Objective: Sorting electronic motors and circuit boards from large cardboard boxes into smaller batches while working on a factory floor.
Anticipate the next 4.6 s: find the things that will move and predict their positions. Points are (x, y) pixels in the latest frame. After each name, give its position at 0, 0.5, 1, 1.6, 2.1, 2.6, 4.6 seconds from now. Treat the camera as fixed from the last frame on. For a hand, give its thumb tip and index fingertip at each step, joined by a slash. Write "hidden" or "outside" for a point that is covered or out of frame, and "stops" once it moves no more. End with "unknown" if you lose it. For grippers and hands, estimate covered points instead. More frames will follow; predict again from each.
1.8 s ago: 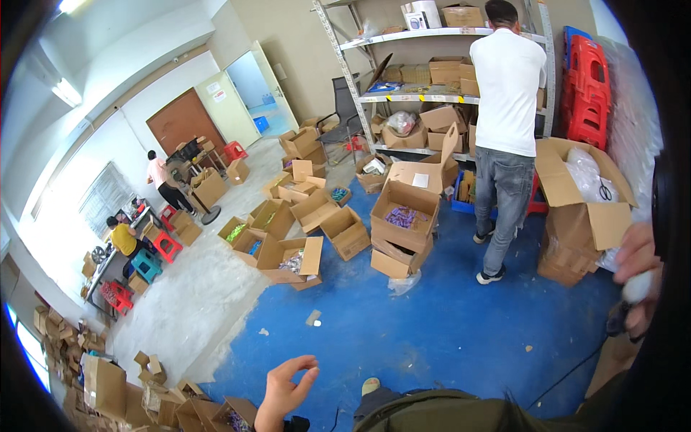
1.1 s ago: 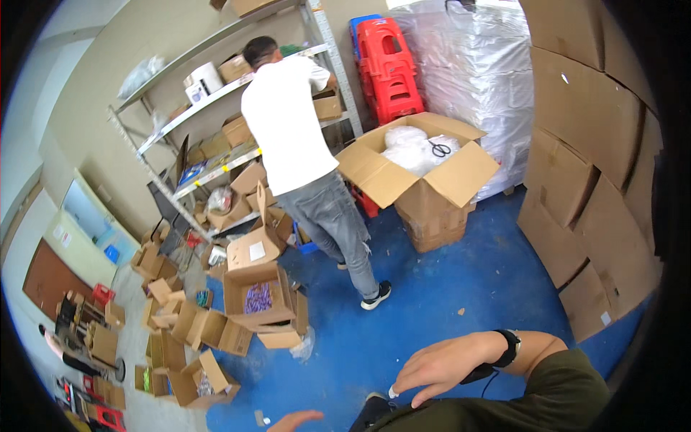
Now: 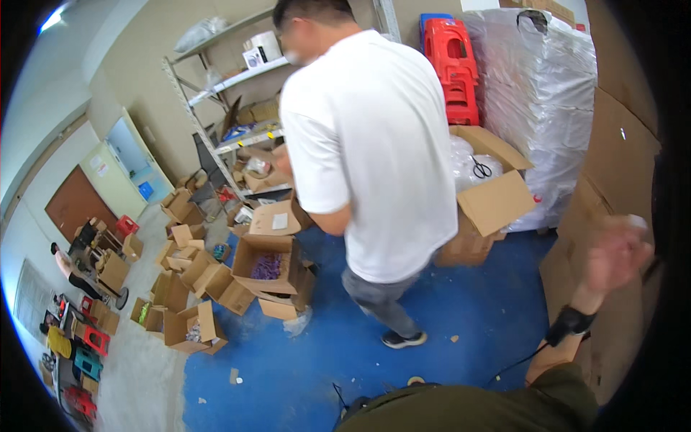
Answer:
left hand: outside outside/(230, 431) outside (181, 380)/(185, 381) (166, 336)/(171, 336) (140, 297)/(165, 295) (290, 347)/(299, 344)
right hand: (633, 264)/(623, 246) outside outside (113, 431)/(119, 411) unknown

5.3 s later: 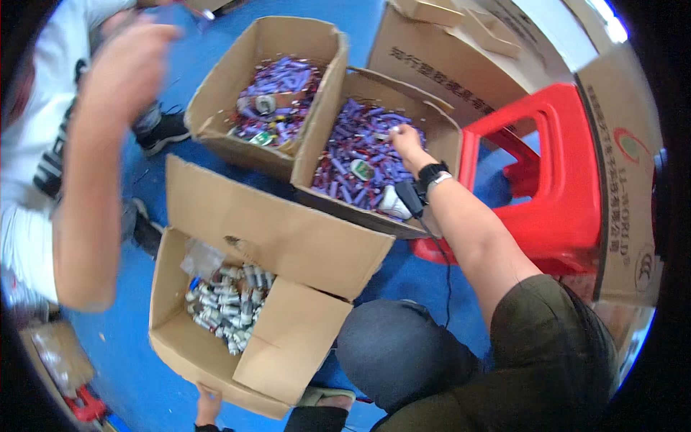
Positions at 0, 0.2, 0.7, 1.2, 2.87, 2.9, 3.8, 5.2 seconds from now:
large cardboard box of motors: (254, 297) (245, 294) (253, 293) (253, 293) (251, 286) (248, 287) (247, 325) (260, 320)
left hand: (220, 397)/(193, 379) (228, 389)/(213, 378) (202, 358)/(190, 340) (251, 377)/(237, 359) (261, 352)/(250, 338) (266, 349)/(252, 332) (365, 413)/(357, 385) (287, 302)/(283, 288)
right hand: (392, 131)/(392, 132) (398, 121)/(396, 122) (368, 160)/(367, 160) (367, 177)/(366, 169) (318, 178)/(313, 158) (321, 175)/(315, 155) (327, 164)/(315, 139) (325, 158)/(308, 139)

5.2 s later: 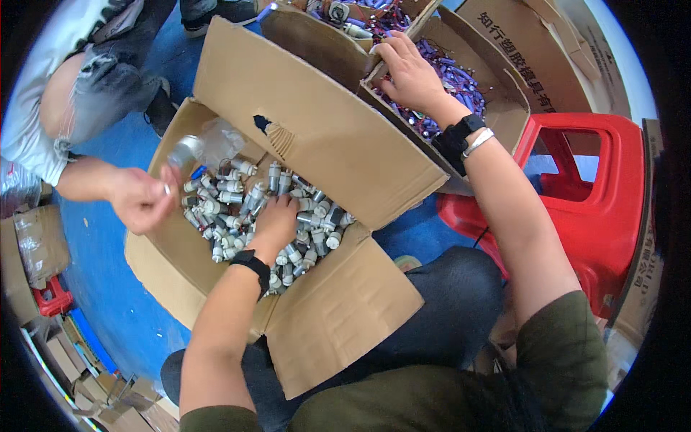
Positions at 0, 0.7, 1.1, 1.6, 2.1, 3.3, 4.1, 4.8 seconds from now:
small silver and white motor: hidden (258, 180) (271, 179) (252, 166) (268, 171) (277, 189) stops
left hand: (293, 219)/(294, 203) (250, 191)/(263, 183) (269, 198)/(270, 167) (241, 182)/(253, 169) (263, 183)/(272, 171) (274, 183)/(284, 184) stops
right hand: (388, 76)/(378, 50) (383, 78)/(375, 50) (383, 79)/(378, 50) (318, 209)/(305, 164) (316, 214)/(307, 197) (321, 214)/(316, 195) (325, 222)/(329, 206) (327, 225)/(325, 210)

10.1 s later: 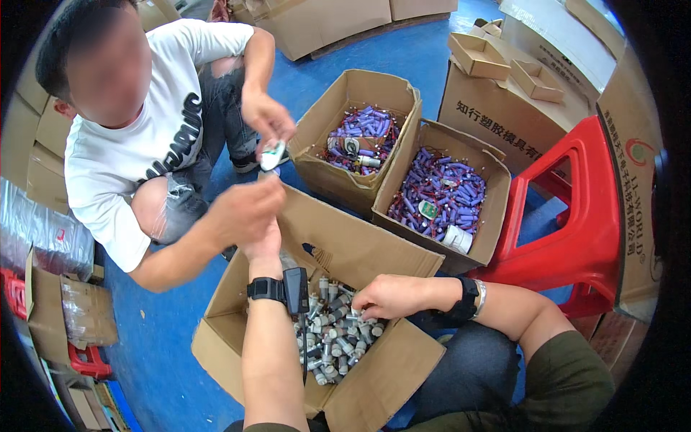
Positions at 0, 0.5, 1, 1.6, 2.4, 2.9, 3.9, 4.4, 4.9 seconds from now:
left hand: (276, 242)/(278, 225) (244, 252)/(263, 234) (309, 298)/(314, 299) (340, 312)/(337, 312) (263, 303)/(262, 302) (286, 316)/(277, 304) (293, 319)/(285, 311) (282, 289)/(276, 287) (295, 282)/(292, 279)
right hand: (365, 319)/(362, 313) (370, 318)/(366, 312) (368, 321)/(365, 315) (369, 323)/(365, 319) (379, 330)/(373, 324) (367, 325)/(358, 318) stops

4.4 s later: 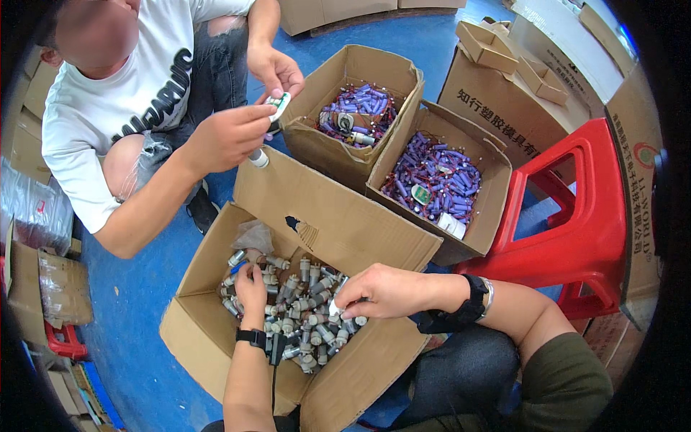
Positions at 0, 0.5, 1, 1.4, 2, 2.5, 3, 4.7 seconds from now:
left hand: (258, 269)/(251, 267) (272, 262)/(269, 259) (275, 262)/(274, 261) (280, 263)/(279, 262) (285, 266)/(284, 265) (285, 265)/(284, 265) (286, 266)/(285, 265) (290, 267)/(289, 266)

